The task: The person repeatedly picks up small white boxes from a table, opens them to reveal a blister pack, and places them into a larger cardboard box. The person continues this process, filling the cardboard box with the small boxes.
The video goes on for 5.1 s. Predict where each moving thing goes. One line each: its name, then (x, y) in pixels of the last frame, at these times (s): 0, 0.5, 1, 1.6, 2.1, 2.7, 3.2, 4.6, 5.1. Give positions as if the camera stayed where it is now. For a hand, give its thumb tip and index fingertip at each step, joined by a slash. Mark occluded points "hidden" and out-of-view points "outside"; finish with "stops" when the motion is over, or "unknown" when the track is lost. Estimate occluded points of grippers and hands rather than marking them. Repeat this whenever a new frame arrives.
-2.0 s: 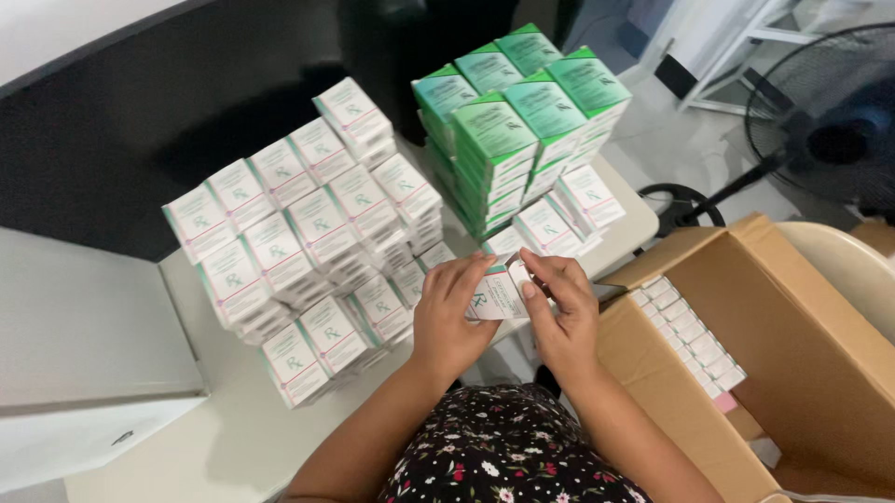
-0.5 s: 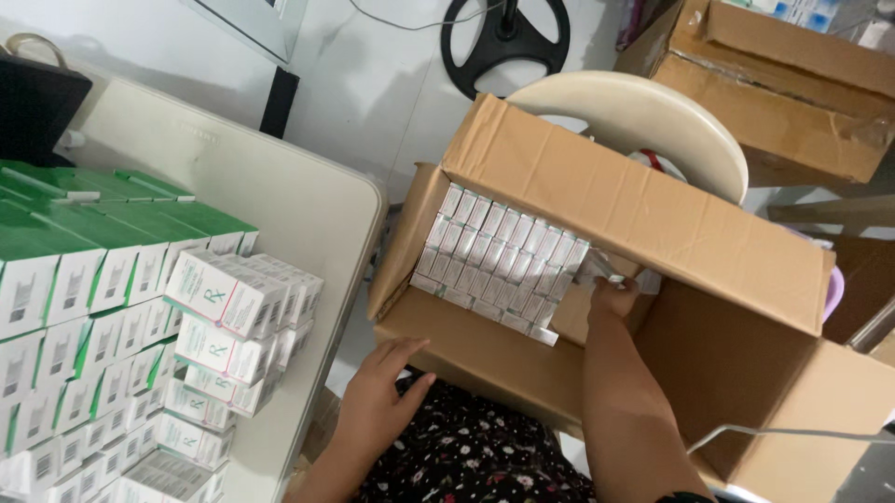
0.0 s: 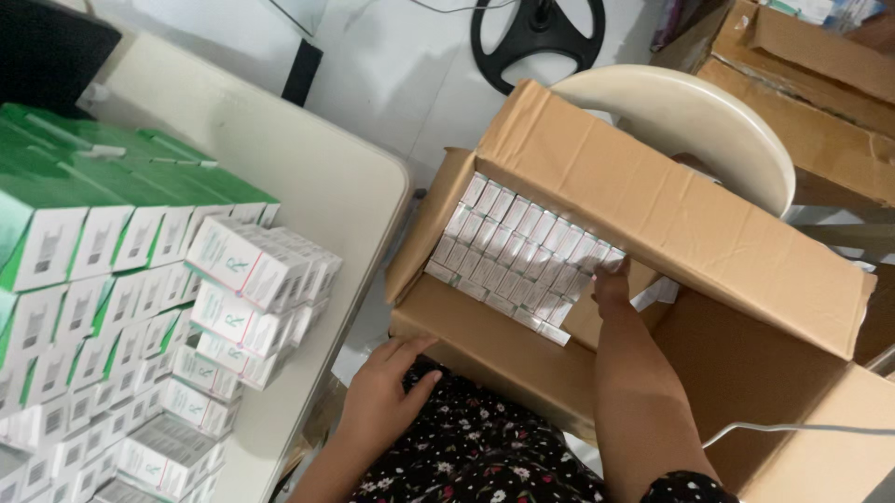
small white Rx medicine box: (610, 260) (614, 291) stops
small white Rx medicine box: (235, 316) (235, 316) (235, 316) (212, 349) outside outside outside outside outside
left hand: (435, 377)/(432, 339) (340, 429)/(330, 390) (210, 496)/(188, 460) outside/(153, 484) outside outside outside outside outside
right hand: (596, 262)/(633, 247) (614, 259)/(660, 260) (269, 368)/(248, 352) (221, 404)/(206, 373) outside outside outside outside outside

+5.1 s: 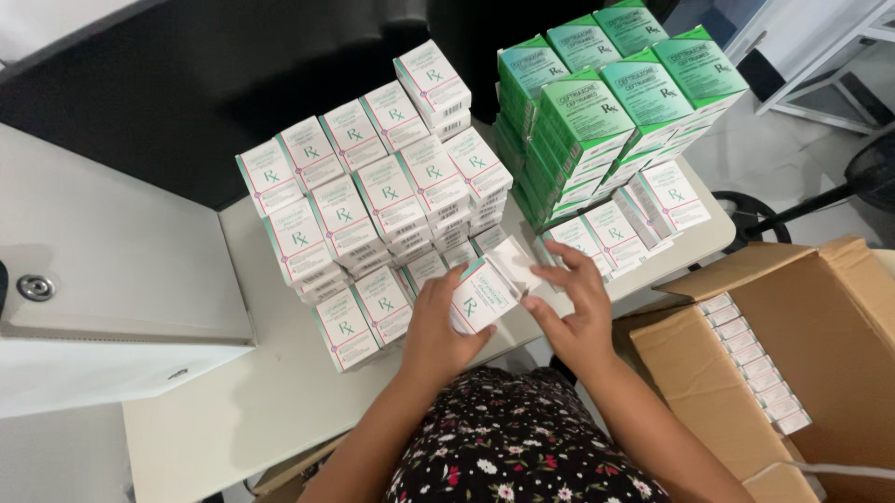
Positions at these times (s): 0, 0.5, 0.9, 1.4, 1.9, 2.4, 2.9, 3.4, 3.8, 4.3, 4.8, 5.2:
small white Rx medicine box: (485, 293) (495, 302) (503, 309) (509, 319) (587, 321) (696, 344) (886, 429) (729, 462) (726, 435) (724, 431) hidden hidden
left hand: (491, 329)/(464, 265) (501, 340)/(477, 271) (504, 342)/(488, 276) (517, 344)/(503, 283) (578, 347)/(575, 287) (661, 365)/(661, 313) (718, 367)/(723, 342) (721, 386)/(723, 363) (705, 381)/(705, 358) (702, 372)/(701, 349) (609, 353)/(605, 329) (541, 298)/(503, 269)
right hand: (521, 302)/(531, 272) (535, 301)/(534, 269) (549, 305)/(545, 260) (532, 319)/(529, 276) (607, 306)/(613, 292) (715, 343)/(731, 296) outside (730, 459)/(753, 469) (718, 429)/(738, 443) (724, 433)/(744, 443) (825, 389)/(887, 403) (603, 304)/(614, 278)

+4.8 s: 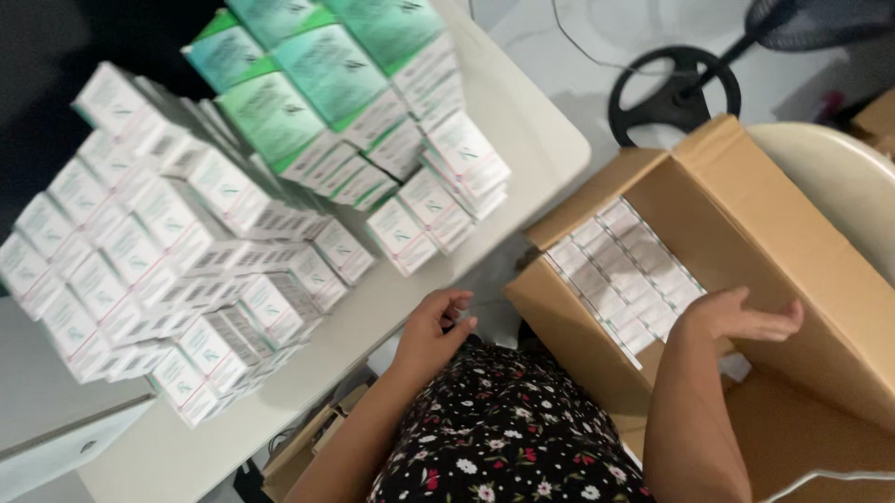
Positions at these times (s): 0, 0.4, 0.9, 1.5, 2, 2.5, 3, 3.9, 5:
small white Rx medicine box: (401, 235) (401, 235) (410, 235) (364, 306) (315, 323) (322, 320) (309, 327) (312, 308) (330, 317)
left hand: (472, 322)/(468, 295) (409, 272)/(374, 244) (419, 253)/(410, 235) (370, 332)/(362, 279) (346, 344)/(308, 287) (351, 341)/(304, 281) (336, 332)/(295, 286) (337, 332)/(269, 272) (353, 344)/(309, 284)
right hand: (746, 290)/(806, 299) (461, 270)/(468, 237) (426, 313)/(417, 266) (363, 293)/(378, 255) (330, 311)/(318, 277) (341, 309)/(326, 275) (332, 326)/(326, 286) (331, 312)/(356, 288) (381, 296)/(358, 266)

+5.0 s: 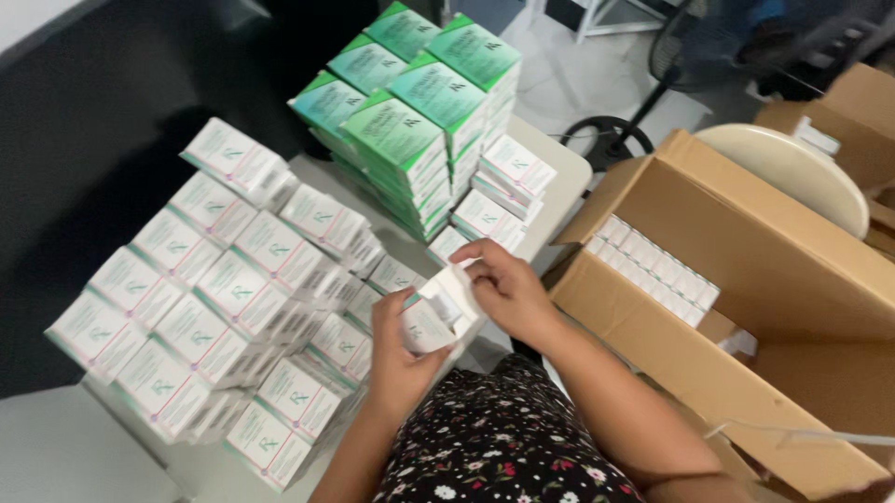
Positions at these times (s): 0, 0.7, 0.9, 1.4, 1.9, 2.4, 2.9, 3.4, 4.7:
small white Rx medicine box: (438, 313) (426, 311) (434, 301) (400, 307) (400, 300) (348, 302) (397, 306) (425, 306) (423, 310)
left hand: (449, 345)/(410, 289) (441, 327)/(397, 292) (463, 334)/(394, 280) (382, 317)/(376, 270) (405, 338)/(337, 266) (347, 341)/(290, 279) (387, 349)/(334, 270) (382, 314)/(430, 287) (380, 297)/(428, 275)
right hand: (476, 287)/(455, 261) (461, 302)/(461, 291) (462, 286)/(461, 263) (468, 302)/(465, 299) (456, 307)/(434, 303) (473, 290)/(453, 297) (456, 318)/(436, 314) (460, 302)/(471, 262) (461, 281)/(468, 282)

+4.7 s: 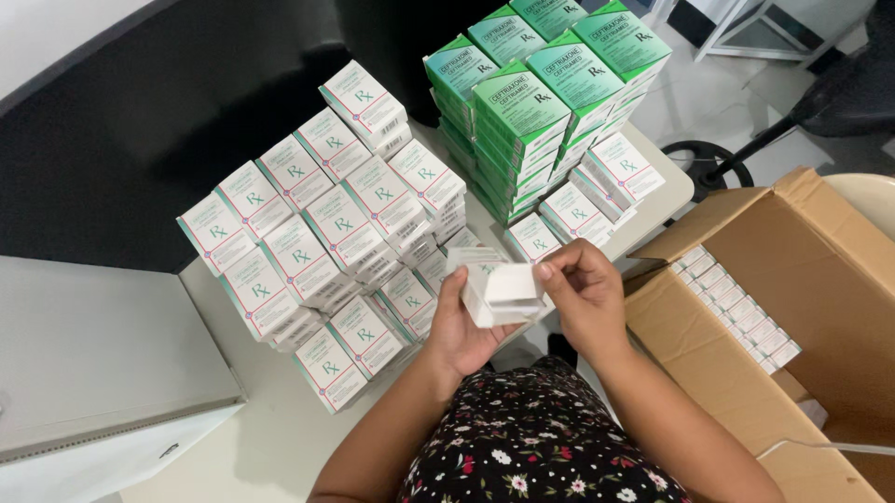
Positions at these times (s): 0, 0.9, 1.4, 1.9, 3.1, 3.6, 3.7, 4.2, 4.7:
small white Rx medicine box: (494, 286) (489, 275) (486, 280) (510, 290) (500, 285) (557, 275) (584, 271) (872, 344) (736, 403)
left hand: (455, 265)/(503, 256) (502, 292)/(468, 234) (481, 279)/(476, 250) (476, 278)/(498, 265) (469, 274)/(493, 261) (515, 268)/(547, 270) (540, 260)/(571, 268) (682, 288)/(651, 255) (675, 310)/(661, 295)
right hand: (539, 266)/(546, 269) (535, 283)/(541, 285) (513, 299)/(518, 281) (523, 284)/(537, 274) (522, 284)/(502, 270) (563, 286)/(554, 269) (582, 280)/(581, 265) (840, 361)/(864, 355) (734, 415)/(746, 414)

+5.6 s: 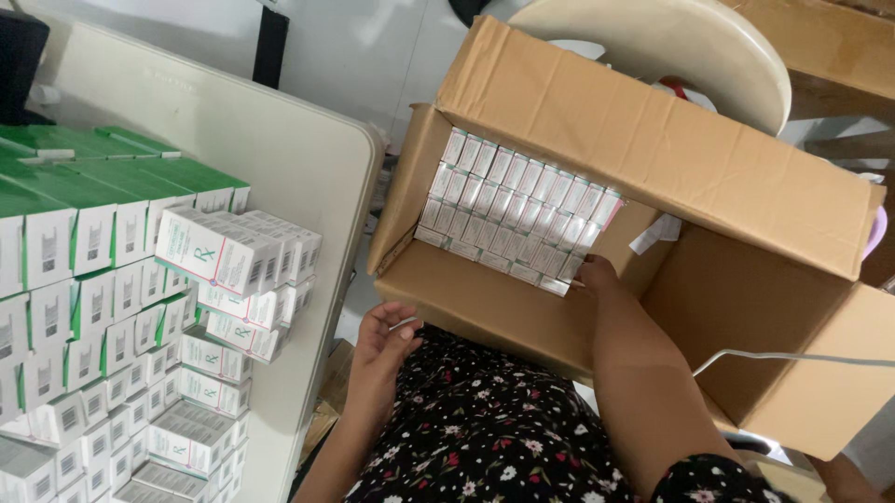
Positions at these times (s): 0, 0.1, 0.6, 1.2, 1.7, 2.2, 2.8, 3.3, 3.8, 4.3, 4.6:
small white Rx medicine box: (210, 251) (210, 251) (210, 251) (176, 274) (113, 469) outside outside outside outside outside outside
left hand: (407, 331)/(399, 306) (404, 334)/(395, 307) (365, 374)/(351, 349) (254, 438)/(249, 412) outside/(86, 475) outside outside outside outside outside outside
right hand: (570, 264)/(567, 252) (571, 267)/(572, 255) (622, 231)/(650, 240) (194, 331)/(152, 248) outside outside outside outside outside outside outside

